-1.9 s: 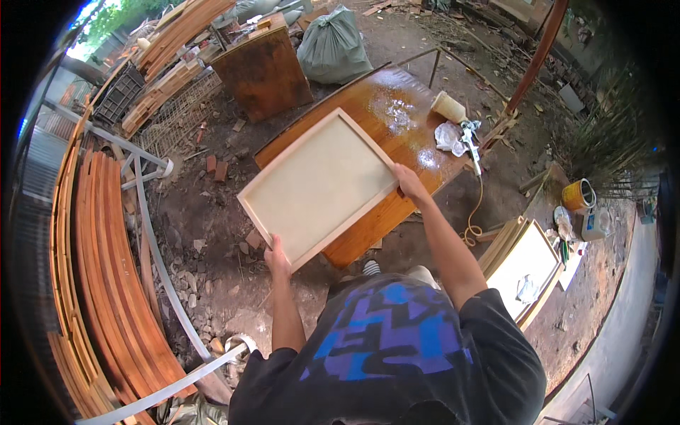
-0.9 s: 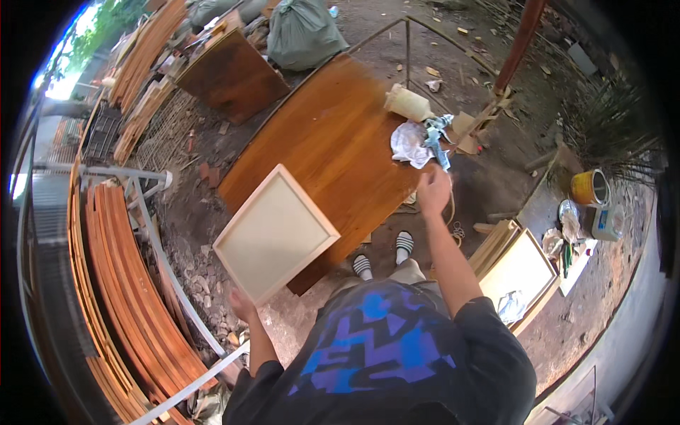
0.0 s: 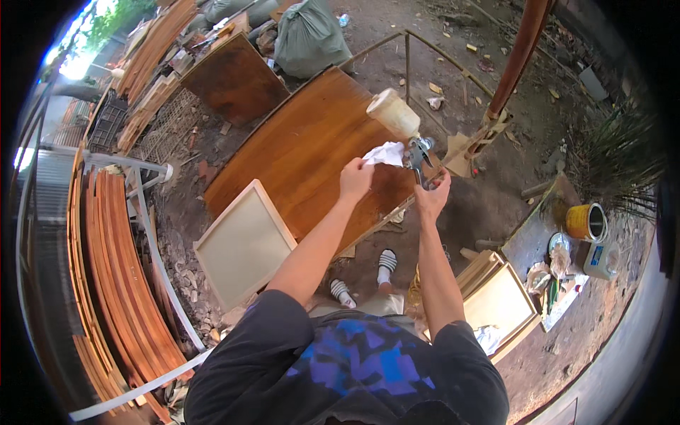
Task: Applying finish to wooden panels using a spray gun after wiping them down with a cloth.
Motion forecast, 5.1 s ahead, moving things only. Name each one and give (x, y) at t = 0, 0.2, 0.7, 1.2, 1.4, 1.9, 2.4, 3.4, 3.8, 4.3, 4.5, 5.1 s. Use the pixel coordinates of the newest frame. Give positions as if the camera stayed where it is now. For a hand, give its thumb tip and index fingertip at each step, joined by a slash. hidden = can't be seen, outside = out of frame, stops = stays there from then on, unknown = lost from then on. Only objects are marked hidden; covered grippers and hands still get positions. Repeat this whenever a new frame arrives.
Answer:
spray gun with paint cup: (412, 140) (411, 144) (338, 250) (329, 238) (323, 182) (267, 150) (274, 181) (301, 230) (293, 266) (246, 314) (230, 332) (293, 280)
stained white rag: (386, 155) (340, 154) (272, 237) (266, 234) (221, 229) (224, 374) (248, 384) (252, 379) (258, 392) (227, 358) (222, 362) (205, 352)
left hand: (364, 169)/(367, 167) (325, 170)/(333, 159) (260, 267)/(266, 256) (247, 262)/(255, 254) (192, 260)/(196, 246) (216, 388)/(217, 379) (239, 396)/(241, 391) (244, 390)/(246, 384) (247, 400)/(249, 392) (216, 369)/(218, 361) (211, 370)/(214, 362) (194, 356)/(199, 351)
right hand: (418, 185)/(442, 168) (402, 205)/(431, 183) (321, 287)/(321, 284) (316, 282)/(317, 273) (322, 230)/(325, 231) (287, 173)/(294, 169) (303, 206)/(306, 199) (314, 274)/(323, 264) (298, 303)/(309, 301) (256, 341)/(260, 337) (244, 354)/(245, 350) (291, 305)/(307, 301)

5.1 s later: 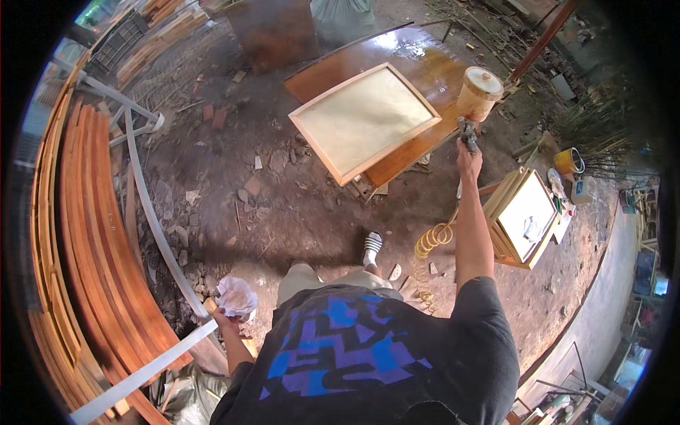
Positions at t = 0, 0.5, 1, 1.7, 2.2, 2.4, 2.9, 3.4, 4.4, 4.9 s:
spray gun with paint cup: (473, 113) (382, 169) (394, 205) (344, 180) (300, 119) (285, 101) (322, 153) (314, 161) (359, 26) (328, 49)
stained white rag: (236, 297) (214, 256) (203, 187) (184, 142) (178, 151) (178, 148) (181, 138) (220, 98) (212, 69) (227, 61)
left hand: (221, 304)/(226, 297) (200, 257)/(208, 251) (187, 187)/(194, 183) (177, 138)/(185, 138) (173, 144)/(180, 145) (173, 142)/(180, 143) (173, 131)/(182, 130) (206, 93)/(215, 93) (209, 64)/(213, 68) (224, 56)/(228, 60)
right hand: (461, 142)/(464, 145) (367, 209)/(366, 213) (358, 230)/(358, 234) (307, 189)/(306, 195) (270, 134)/(269, 143) (257, 118)/(258, 126) (286, 166)/(290, 174) (280, 162)/(283, 166) (340, 36)/(336, 45) (309, 59)/(300, 67)

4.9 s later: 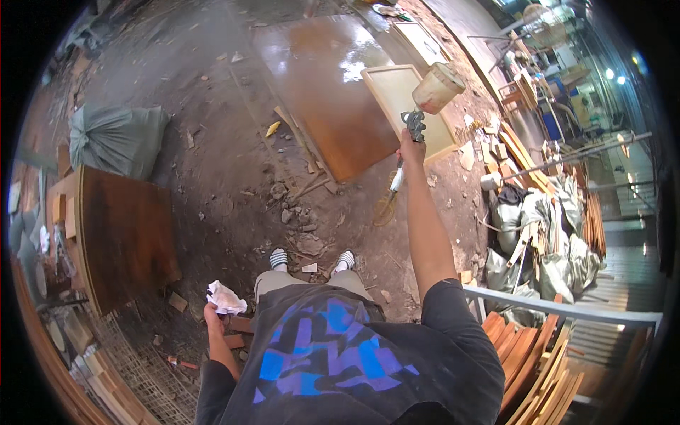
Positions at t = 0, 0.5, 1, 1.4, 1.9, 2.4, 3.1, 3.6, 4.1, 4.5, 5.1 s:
spray gun with paint cup: (427, 104) (456, 153) (485, 192) (487, 187) (483, 100) (432, 67) (446, 105) (430, 54) (470, 124) (435, 80) (362, 11)
stained white rag: (225, 297) (241, 270) (368, 218) (434, 188) (430, 139) (456, 220) (469, 243) (469, 233) (468, 221) (475, 211) (391, 48)
left hand: (215, 303)/(220, 297) (236, 270)/(242, 265) (375, 220)/(380, 215) (457, 198)/(455, 185) (459, 150)/(448, 135) (486, 220)/(471, 219) (485, 247)/(478, 245) (485, 235)/(478, 236) (487, 223)/(479, 223) (500, 210)/(489, 212) (415, 38)/(404, 34)
right hand: (405, 128)/(403, 141) (428, 175)/(424, 185) (469, 218)/(465, 223) (485, 212)/(482, 210) (487, 123)/(484, 123) (449, 81)/(446, 81) (464, 110)/(459, 108) (445, 67)/(446, 67) (483, 121)/(478, 121) (453, 88)/(448, 86) (380, 22)/(376, 18)

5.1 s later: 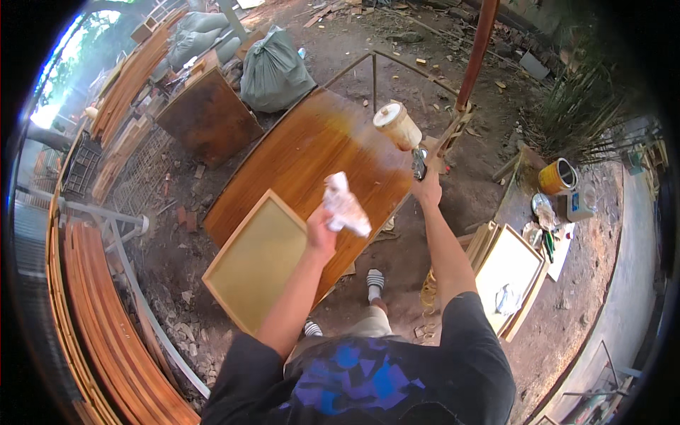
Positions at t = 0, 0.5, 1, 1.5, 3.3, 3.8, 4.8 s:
wood-framed panel: (260, 262) (260, 262) (260, 262) (260, 262) outside hidden outside
spray gun with paint cup: (408, 140) (409, 132) (384, 131) stops
stained white rag: (345, 205) (414, 151) (398, 146) stops
left hand: (329, 211)/(339, 196) (401, 147)/(404, 142) (252, 247)/(249, 240) (211, 310)/(226, 299) outside unknown
right hand: (413, 174)/(426, 167) (407, 160)/(417, 146) (381, 178)/(384, 167) (306, 192)/(300, 215) unknown

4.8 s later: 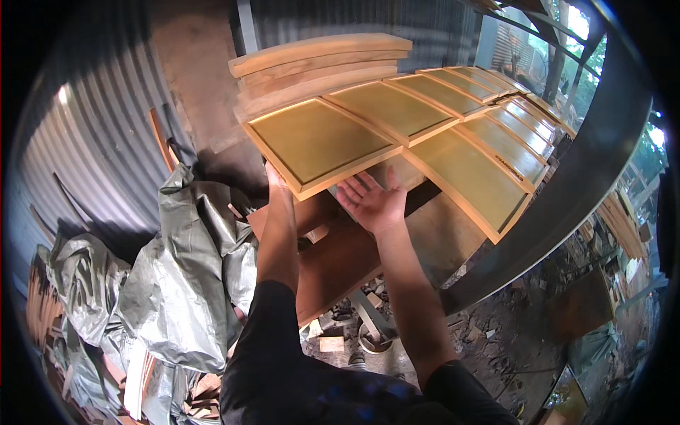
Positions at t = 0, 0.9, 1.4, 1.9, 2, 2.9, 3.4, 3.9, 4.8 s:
left hand: (274, 148)/(287, 139) (279, 158)/(294, 149) (265, 199)/(267, 192) (495, 385)/(500, 371) (503, 406)/(509, 394) outside outside unknown
right hand: (391, 168)/(358, 172) (390, 171)/(361, 173) (352, 320)/(342, 307) (468, 415)/(474, 407) outside/(480, 422) outside unknown

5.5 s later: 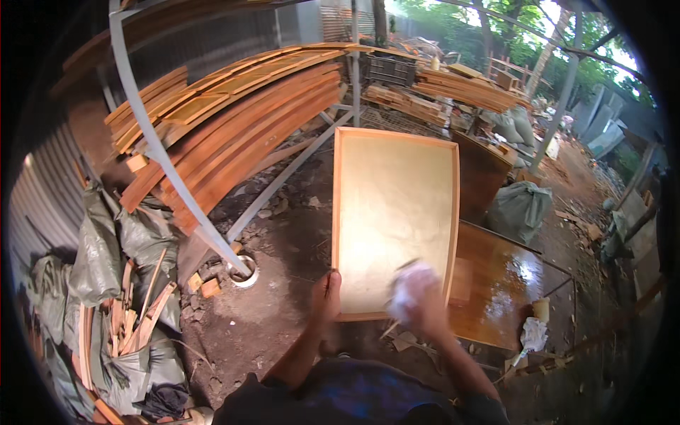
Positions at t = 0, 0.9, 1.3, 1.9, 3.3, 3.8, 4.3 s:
wood-framed panel: (395, 221) (389, 277) (377, 273) (398, 261) (314, 251) (305, 298) (341, 292)
white wiping cloth: (409, 289) (408, 206) (380, 237) (485, 208) (407, 292) (342, 343) (329, 226)
left hand: (334, 275)/(339, 286) (339, 323)/(329, 325) (325, 315)/(312, 311) (333, 318)/(322, 314) (272, 273)/(283, 250) (277, 326)/(290, 315) (319, 333)/(325, 314)
right hand: (404, 305)/(406, 279) (402, 226)/(407, 200) (380, 257)/(378, 245) (486, 210)/(481, 199) (404, 306)/(412, 291) (357, 360)/(338, 337) (330, 240)/(329, 216)

